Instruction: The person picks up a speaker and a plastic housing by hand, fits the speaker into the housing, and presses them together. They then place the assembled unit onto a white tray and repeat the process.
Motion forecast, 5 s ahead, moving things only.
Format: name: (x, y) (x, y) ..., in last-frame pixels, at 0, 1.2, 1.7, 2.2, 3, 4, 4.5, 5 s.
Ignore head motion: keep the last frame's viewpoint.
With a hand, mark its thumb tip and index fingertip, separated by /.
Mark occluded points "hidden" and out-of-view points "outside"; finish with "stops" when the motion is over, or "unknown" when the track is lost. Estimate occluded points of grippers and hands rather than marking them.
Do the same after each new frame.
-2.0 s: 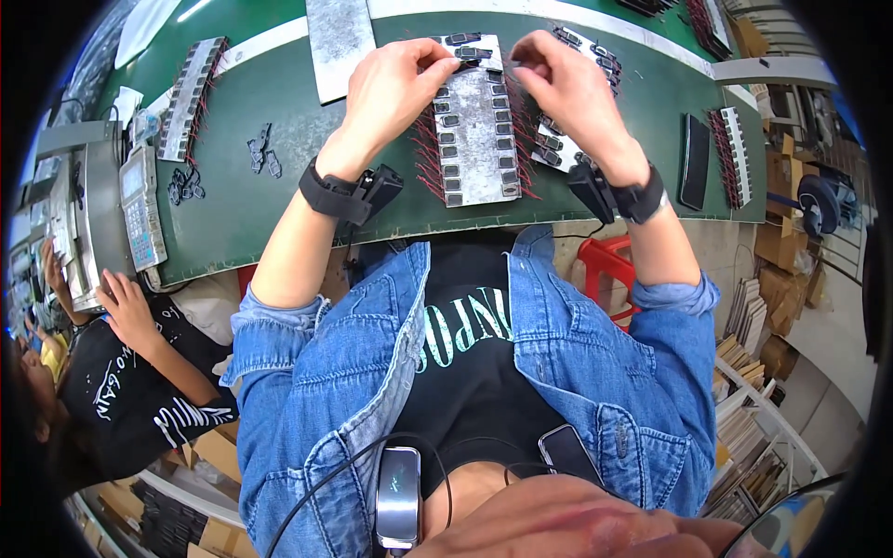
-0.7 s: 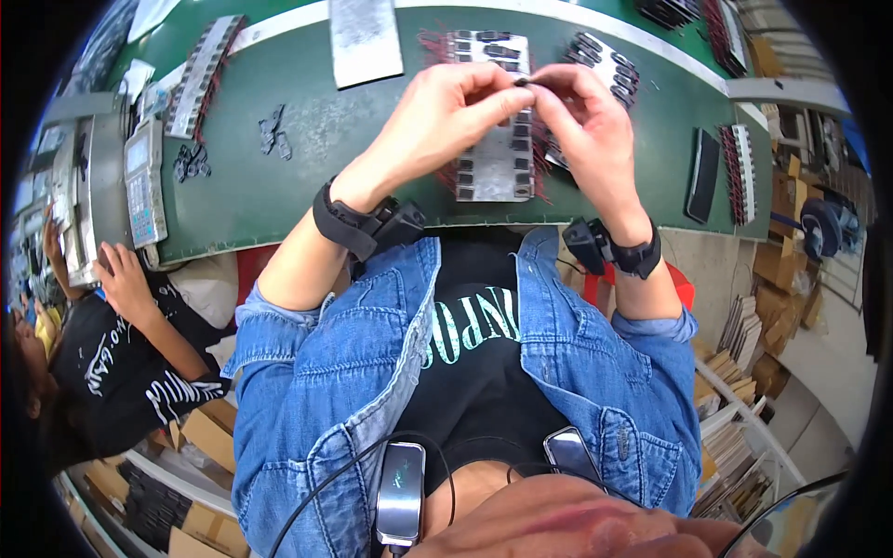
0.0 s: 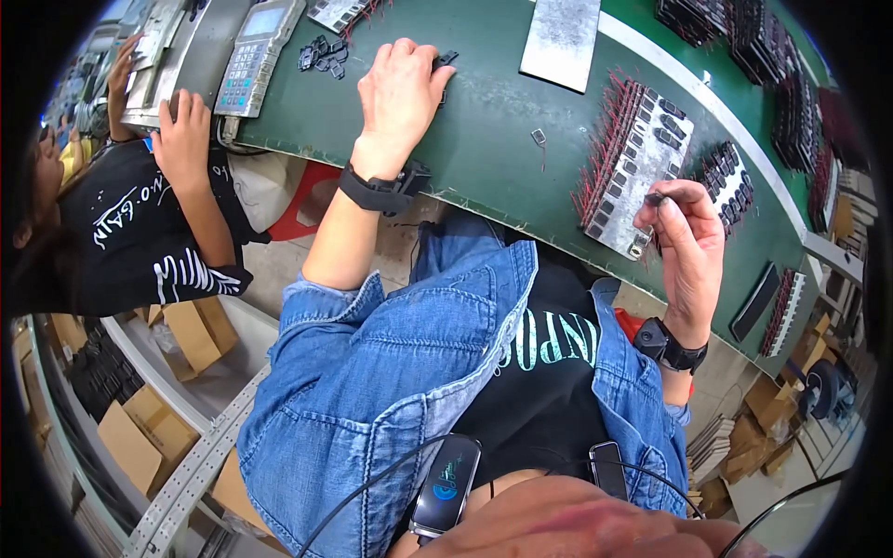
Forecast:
black plastic housing: (445, 59) (566, 173) (566, 170) (617, 170) (610, 178) (604, 198) (653, 142) (657, 153)
small black speaker with red wires: (653, 199) (646, 170) (643, 182) (618, 175) (612, 179) (603, 198) hidden hidden
small black speaker with red wires: hidden hidden hidden hidden hidden hidden (664, 171) (693, 201)
left hand: (450, 63)/(433, 63) (564, 125)/(572, 112) (543, 157)/(564, 154) (590, 171)/(621, 156) (602, 185)/(610, 164) (593, 190)/(596, 178) (640, 138)/(639, 126) (652, 146)/(650, 137)
right hand: (663, 207)/(656, 192) (655, 180)/(650, 166) (653, 193)/(649, 176) (631, 181)/(621, 169) (620, 181)/(616, 172) (626, 194)/(621, 178) (671, 176)/(680, 160) (702, 210)/(702, 195)

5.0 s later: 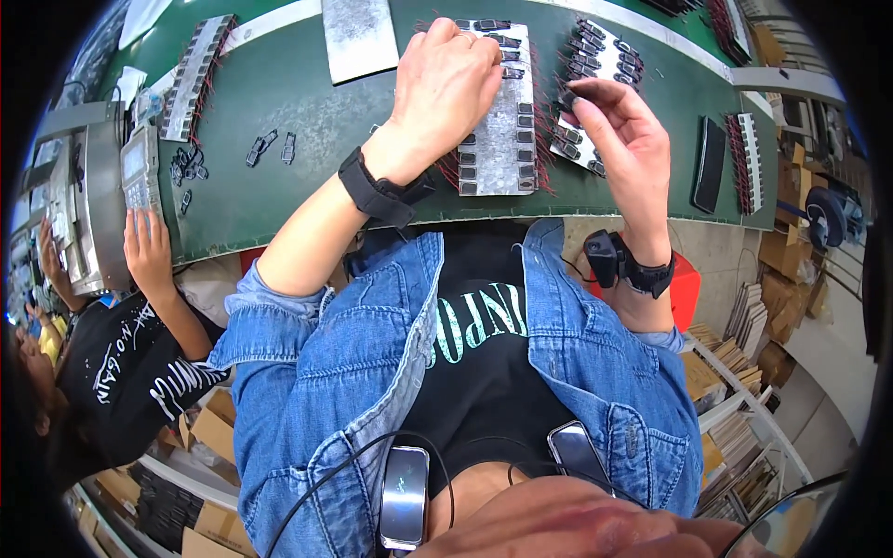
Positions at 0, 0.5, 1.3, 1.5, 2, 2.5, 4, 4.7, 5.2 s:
black plastic housing: (289, 146) (289, 146) (320, 117) (432, 106) (469, 113) (475, 125) (522, 85) stops
black plastic housing: (255, 153) (255, 153) (255, 153) (255, 153) (255, 153) (255, 153) (255, 153) (292, 141) (317, 97)
small black speaker with red wires: (567, 99) (543, 91) (473, 130) (448, 107) (474, 112) (479, 124) hidden hidden hidden
small black speaker with red wires: hidden hidden hidden hidden hidden hidden (598, 108) (522, 126) (482, 105)
left hand: (500, 69)/(492, 61) (454, 123)/(445, 128) (331, 132)/(319, 119) (425, 119)/(422, 90) (461, 128)/(465, 94) (467, 132)/(473, 91) (445, 89)/(437, 83) (296, 139)/(288, 128) (345, 110)/(326, 102)
right hand: (580, 102)/(575, 88) (549, 98)/(546, 77) (490, 128)/(480, 113) (464, 118)/(458, 100) (489, 113)/(484, 99) (489, 125)/(482, 109) (603, 118)/(601, 99) (536, 131)/(527, 107) (497, 104)/(483, 83)

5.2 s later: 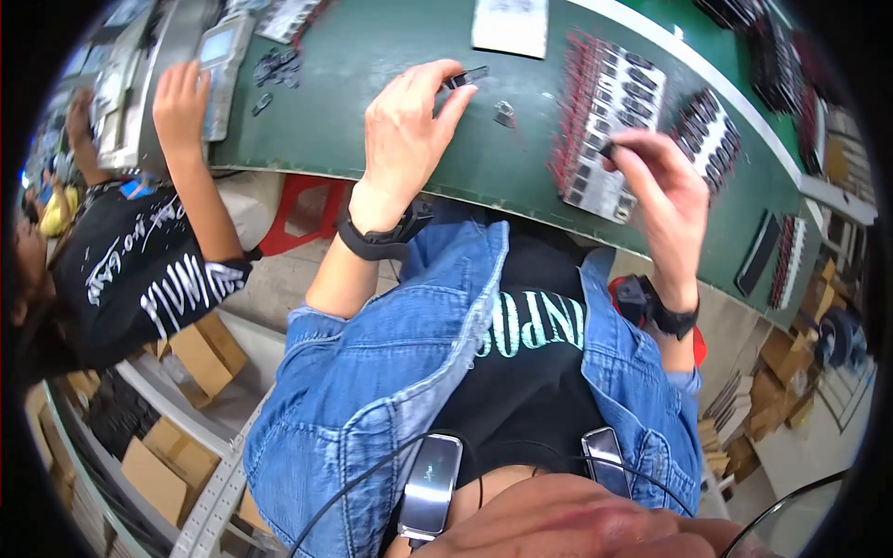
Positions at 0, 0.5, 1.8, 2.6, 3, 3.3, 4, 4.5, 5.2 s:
black plastic housing: (467, 77) (588, 148) (596, 170) (601, 170) (602, 171) (603, 174) (602, 187) (621, 142) (614, 151)
small black speaker with red wires: (607, 149) (589, 145) (594, 167) (600, 167) (601, 169) (602, 171) hidden hidden hidden
small black speaker with red wires: hidden hidden hidden hidden hidden hidden hidden (641, 167) (665, 185)
left hand: (470, 95)/(455, 79) (584, 157)/(584, 128) (584, 177)/(585, 155) (586, 179)/(586, 155) (588, 179)/(591, 156) (585, 181)/(590, 159) (585, 183)/(587, 167) (600, 128)/(603, 118) (603, 143)/(602, 138)
right hand: (620, 154)/(614, 131) (599, 152)/(597, 135) (606, 180)/(607, 161) (608, 180)/(613, 161) (612, 179)/(617, 162) (611, 183)/(613, 165) (599, 196)/(603, 173) (652, 181)/(659, 164) (669, 194)/(676, 187)

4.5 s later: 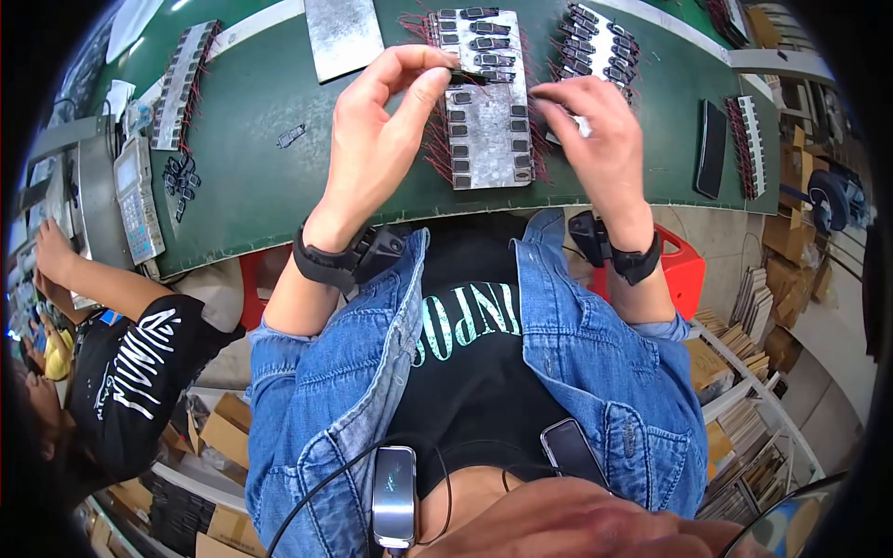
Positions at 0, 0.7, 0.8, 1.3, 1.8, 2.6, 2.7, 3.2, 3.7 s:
black plastic housing: (467, 77) (487, 94) stops
black plastic housing: (290, 135) (290, 135) (290, 135) (288, 134) (326, 107) (471, 111) (471, 115) (489, 148) (487, 127)
small black speaker with red wires: (532, 96) (566, 102) (571, 103) (590, 98) (525, 101) (479, 110) (479, 114) hidden hidden
left hand: (442, 77)/(446, 64) (478, 93)/(474, 87) (481, 94)/(477, 89) (302, 139)/(289, 135) (351, 113)/(337, 98) (471, 124)/(476, 94) (470, 127)/(475, 96) (479, 155)/(484, 134) (457, 125)/(455, 113)
right hand: (553, 106)/(550, 83) (576, 110)/(581, 97) (574, 111)/(577, 96) (597, 105)/(591, 87) (538, 106)/(527, 91) (497, 111)/(490, 97) (498, 113)/(490, 98) (498, 147)/(489, 120) (535, 148)/(526, 132)

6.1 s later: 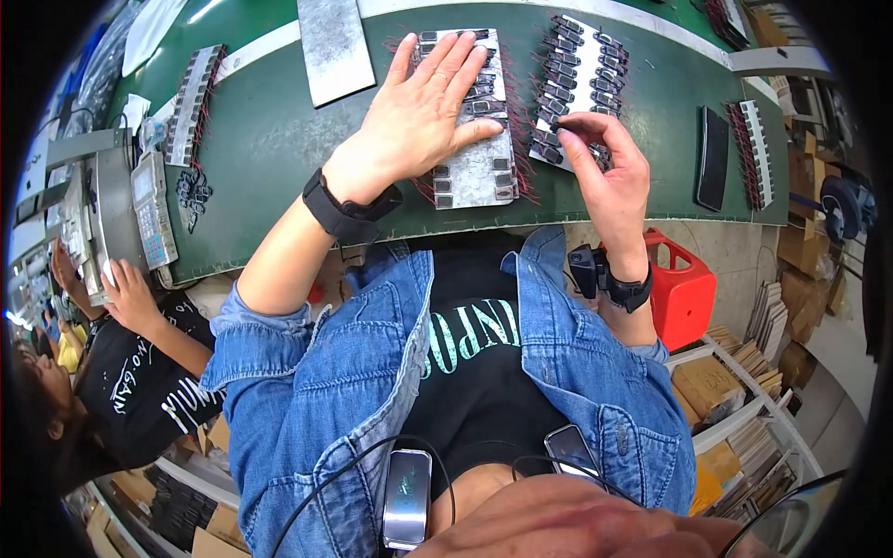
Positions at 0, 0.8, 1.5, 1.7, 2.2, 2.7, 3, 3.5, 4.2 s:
pile of black plastic housings: (194, 193) (194, 193) (194, 193) (215, 182) (282, 155) (281, 157) stops
black plastic housing: hidden hidden hidden hidden hidden (331, 183) (331, 183) (418, 112) (402, 100)
small black speaker with red wires: (555, 127) (556, 122) (529, 116) (531, 112) (513, 112) (500, 120) (502, 117) (473, 95) (424, 99)
left hand: (495, 130)/(480, 49) (444, 146)/(446, 90) (333, 152)/(328, 135) (207, 166)/(183, 161) (307, 160)/(274, 136) (317, 131)/(317, 128) (321, 119)/(322, 116) (411, 125)/(416, 103) (401, 121)/(401, 88)
right hand: (566, 137)/(566, 120) (567, 132)/(566, 114) (539, 124)/(531, 107) (542, 116)/(535, 101) (520, 120)/(513, 101) (512, 124)/(506, 104) (513, 121)/(504, 103) (483, 102)/(470, 87) (446, 99)/(435, 85)

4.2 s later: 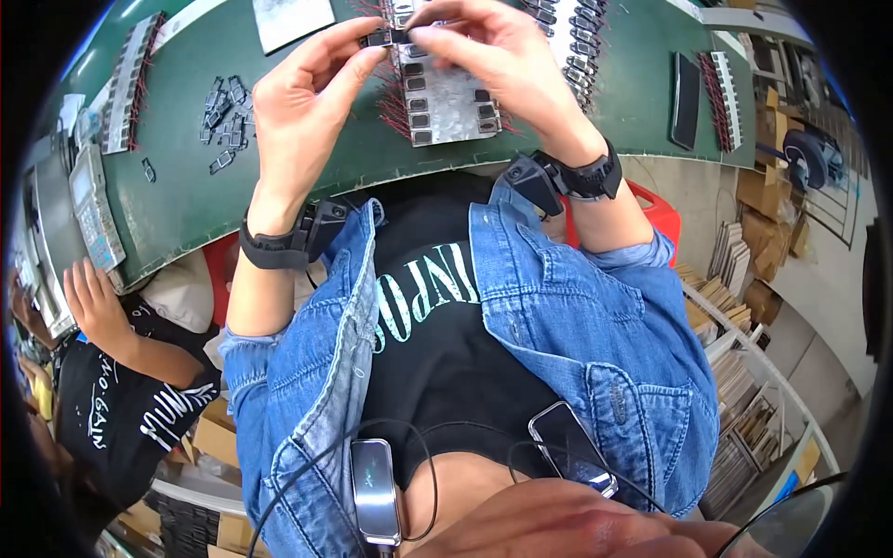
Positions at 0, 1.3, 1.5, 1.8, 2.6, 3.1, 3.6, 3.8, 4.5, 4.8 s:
black plastic housing: (378, 38) (433, 56) (434, 51) (431, 48) (426, 55) (418, 49) (424, 54) (427, 56) stops
small black speaker with red wires: (402, 36) (439, 54) (438, 50) (433, 48) (431, 55) (421, 50) (427, 53) stops
left hand: (376, 60)/(375, 27) (428, 70)/(426, 42) (430, 67)/(426, 40) (424, 66)/(424, 38) (416, 68)/(424, 37) (408, 58)/(411, 46) (414, 64)/(413, 52) (416, 66)/(414, 55) (416, 69)/(418, 57) (421, 68)/(423, 56)
right hand: (427, 35)/(413, 23) (452, 52)/(439, 40) (452, 54)/(446, 38) (455, 52)/(453, 33) (452, 60)/(441, 45) (448, 58)/(441, 40) (447, 57)/(448, 40) stops

